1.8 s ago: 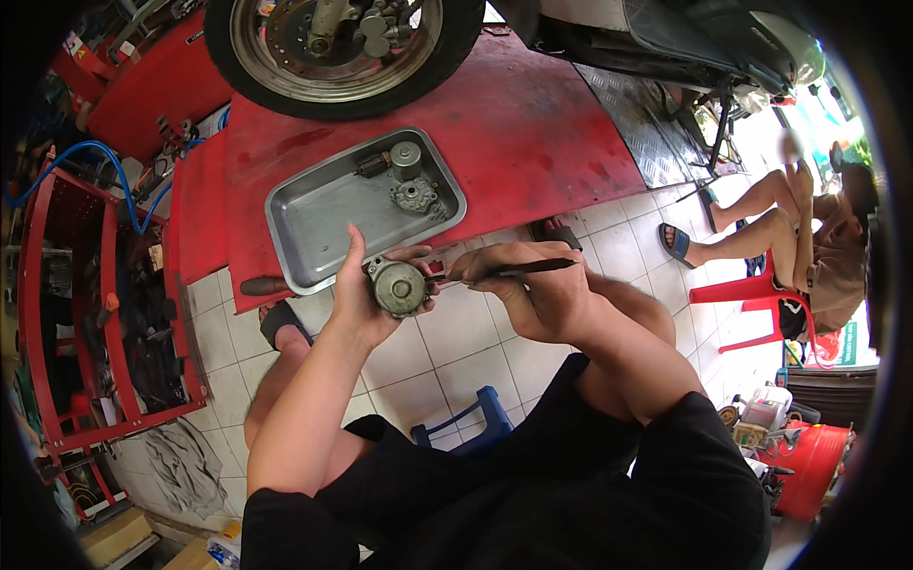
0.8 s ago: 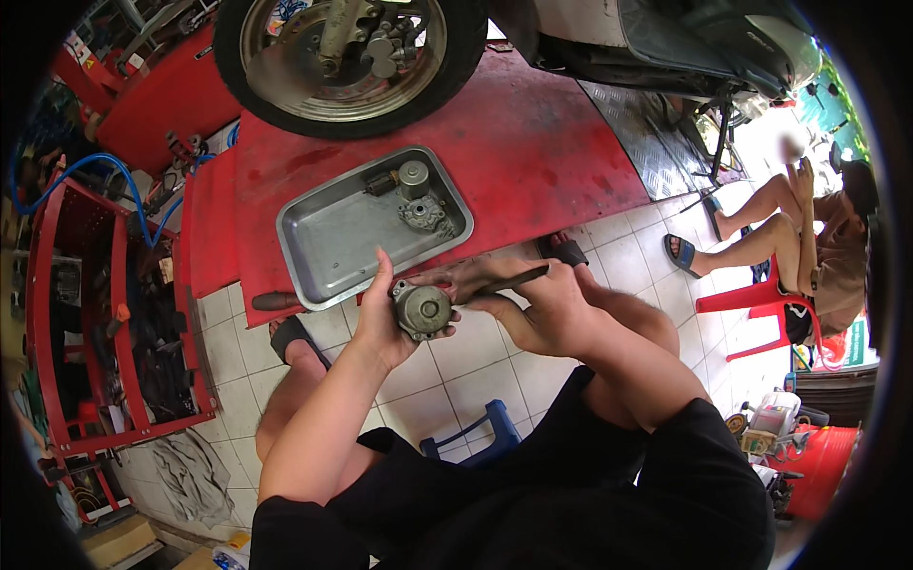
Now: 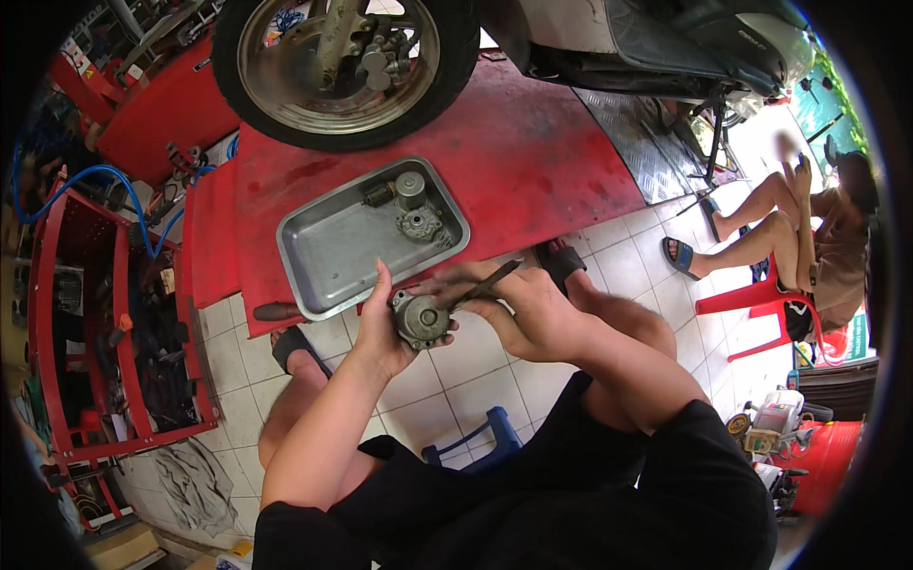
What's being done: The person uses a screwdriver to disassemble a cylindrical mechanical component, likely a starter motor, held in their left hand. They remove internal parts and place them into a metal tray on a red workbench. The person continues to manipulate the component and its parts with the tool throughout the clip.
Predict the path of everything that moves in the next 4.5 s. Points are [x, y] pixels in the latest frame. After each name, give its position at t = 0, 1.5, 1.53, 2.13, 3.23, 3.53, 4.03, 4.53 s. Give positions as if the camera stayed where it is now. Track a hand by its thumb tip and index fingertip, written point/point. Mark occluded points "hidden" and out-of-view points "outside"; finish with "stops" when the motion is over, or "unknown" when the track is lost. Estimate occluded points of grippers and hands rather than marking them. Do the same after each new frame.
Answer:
right hand: [463, 311]/[450, 281] [461, 312]/[458, 293] [457, 313]/[458, 295] [453, 320]/[451, 301] [461, 305]/[450, 274] [465, 308]/[477, 295] [465, 318]/[462, 307] [456, 322]/[472, 308]

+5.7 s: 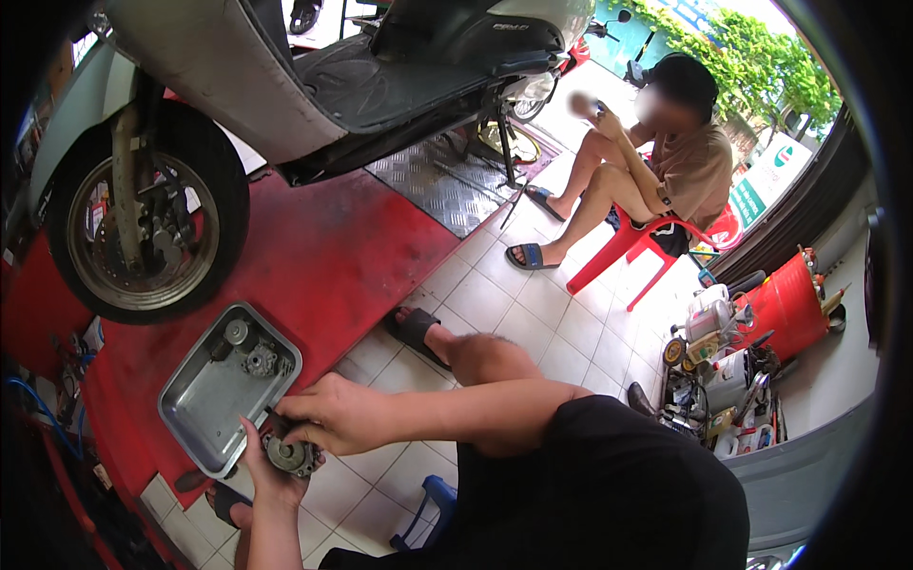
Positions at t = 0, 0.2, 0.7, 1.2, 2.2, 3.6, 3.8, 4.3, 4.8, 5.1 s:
thin dark metal screwdriver: [277, 419] [278, 409] [280, 412] [294, 390] [284, 386] stops
right hand: [291, 442]/[284, 422] [288, 431]/[279, 416] [292, 431]/[284, 424] [291, 415]/[280, 401] [288, 413]/[287, 407] [283, 412]/[294, 405] [282, 406]/[290, 402] [286, 405]/[292, 399] [289, 413]/[295, 407] [284, 407]/[299, 402]

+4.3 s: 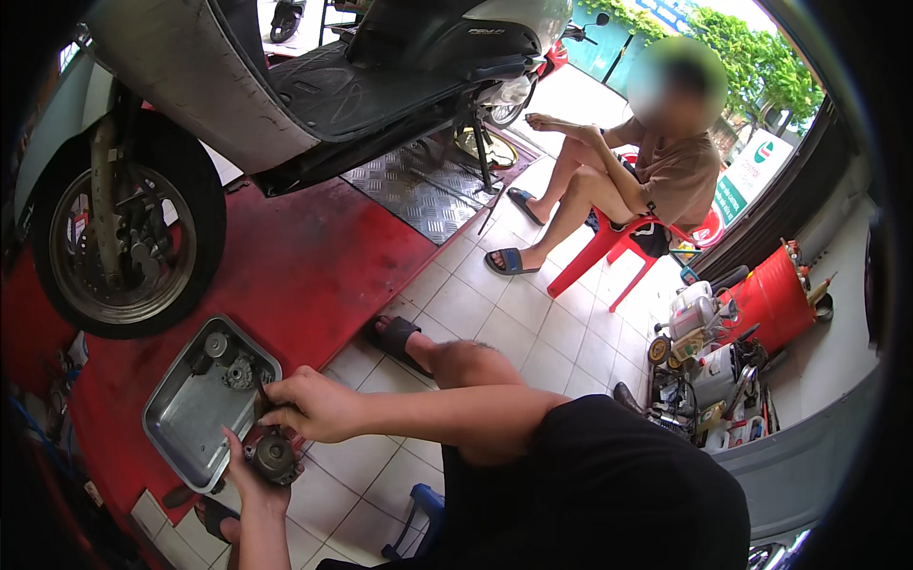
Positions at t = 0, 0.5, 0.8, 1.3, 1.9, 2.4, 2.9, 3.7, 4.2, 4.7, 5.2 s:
right hand: [269, 422]/[275, 416] [272, 430]/[278, 424] [266, 424]/[282, 418] [270, 405]/[275, 401] [272, 410]/[271, 403] [268, 408]/[268, 402] [271, 415]/[264, 408] [270, 412]/[264, 408] [274, 412]/[271, 405] [270, 417]/[260, 410] [271, 411]/[261, 401]

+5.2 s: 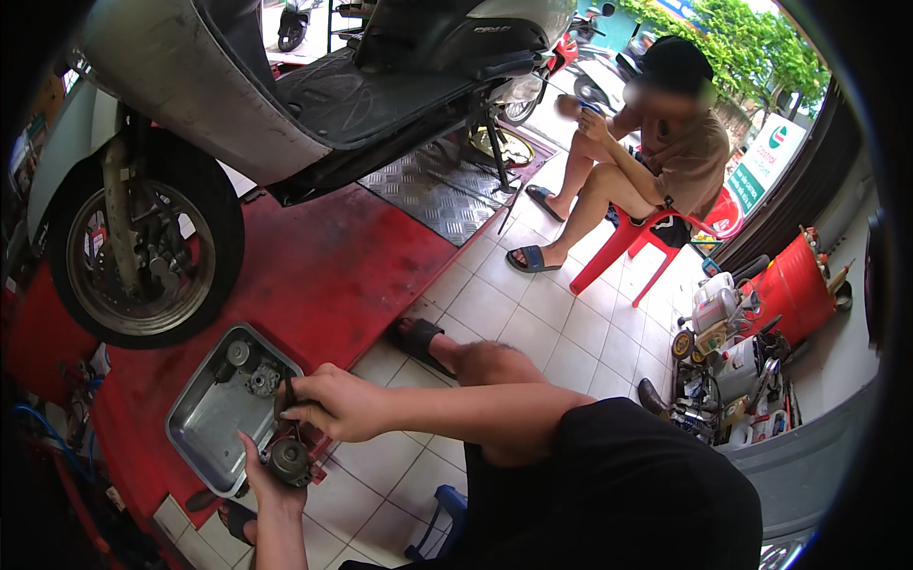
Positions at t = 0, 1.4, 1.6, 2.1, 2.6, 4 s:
thin dark metal screwdriver: [288, 395] [287, 395] [286, 395] [285, 394] [287, 395] [211, 438]
right hand: [292, 414]/[282, 404] [290, 413]/[285, 407] [291, 412]/[288, 407] [289, 413]/[294, 413] [290, 412]/[284, 406] [235, 400]/[206, 431]

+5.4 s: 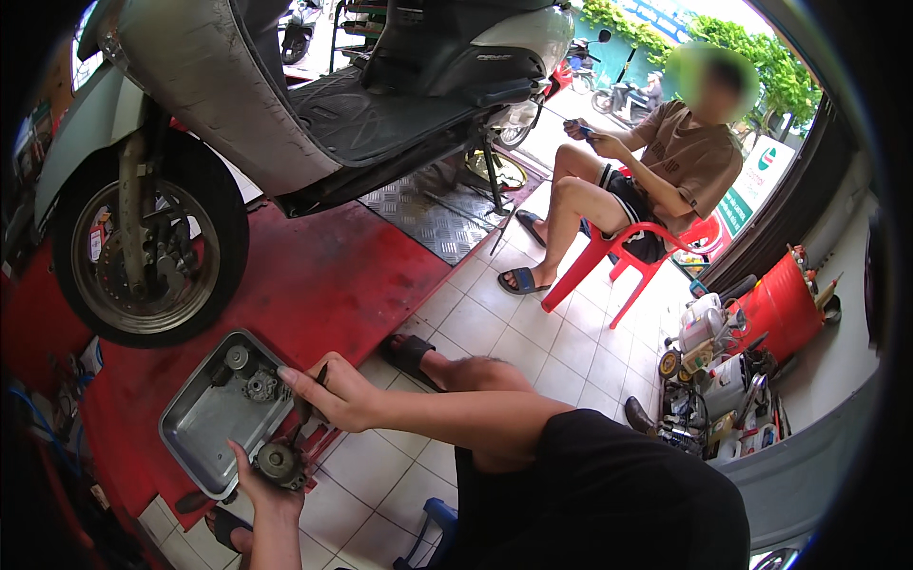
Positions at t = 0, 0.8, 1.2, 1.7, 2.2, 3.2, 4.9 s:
grey cylindrical starter motor: [280, 463] [277, 463] [274, 461] [278, 462] [280, 463] [268, 465] [250, 454]
thin dark metal screwdriver: [310, 399] [310, 404] [309, 412] [309, 416] [307, 419] [309, 392] [304, 370]
left hand: [224, 438]/[278, 440] [226, 438]/[277, 441] [223, 439]/[274, 441] [225, 440]/[276, 441] [226, 439]/[276, 438] [214, 447]/[250, 450] [204, 438]/[246, 431]
right hand: [284, 371]/[318, 409] [286, 383]/[324, 407] [285, 392]/[321, 413] [285, 400]/[322, 415] [284, 407]/[316, 423] [289, 366]/[308, 412] [284, 384]/[294, 390]

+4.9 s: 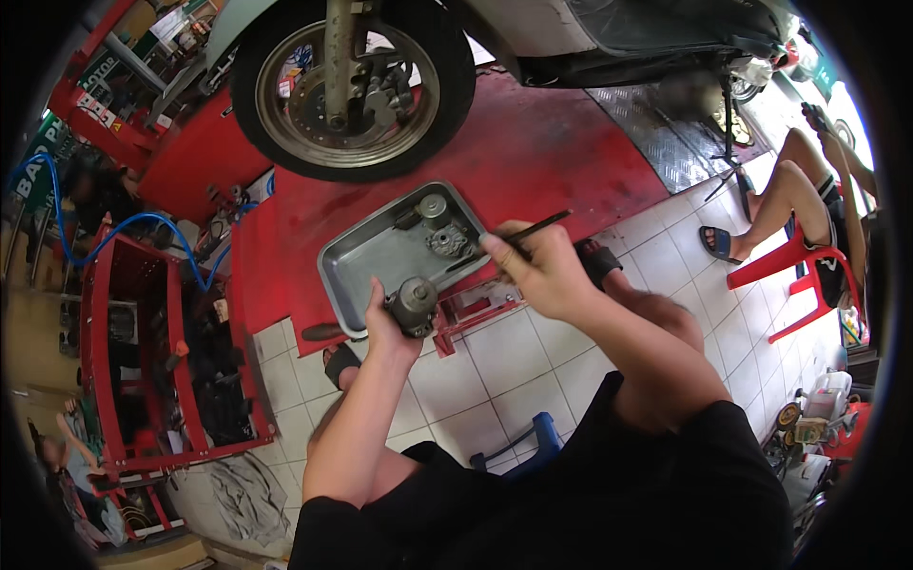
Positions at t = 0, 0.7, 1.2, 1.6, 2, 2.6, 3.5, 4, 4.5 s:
grey cylindrical starter motor: [411, 305] [362, 277] [362, 277] [403, 277] [451, 298] [444, 298] [316, 294] [287, 306] [323, 307]
thin dark metal screwdriver: [511, 238] [486, 269] [489, 278] [467, 265] [469, 293] [486, 323] [453, 271] [395, 261] [398, 241]
left hand: [369, 277]/[416, 282] [346, 262]/[351, 276] [344, 263]/[351, 276] [376, 261]/[389, 269] [396, 280]/[426, 287] [414, 309]/[457, 281] [268, 293]/[300, 271] [237, 297]/[269, 280] [276, 278]/[312, 269]
right hand: [486, 244]/[492, 255] [486, 278]/[504, 279] [490, 286]/[507, 284] [469, 297]/[475, 261] [478, 314]/[468, 264] [473, 290]/[454, 318] [446, 304]/[455, 289] [400, 285]/[391, 266] [400, 272]/[404, 257]

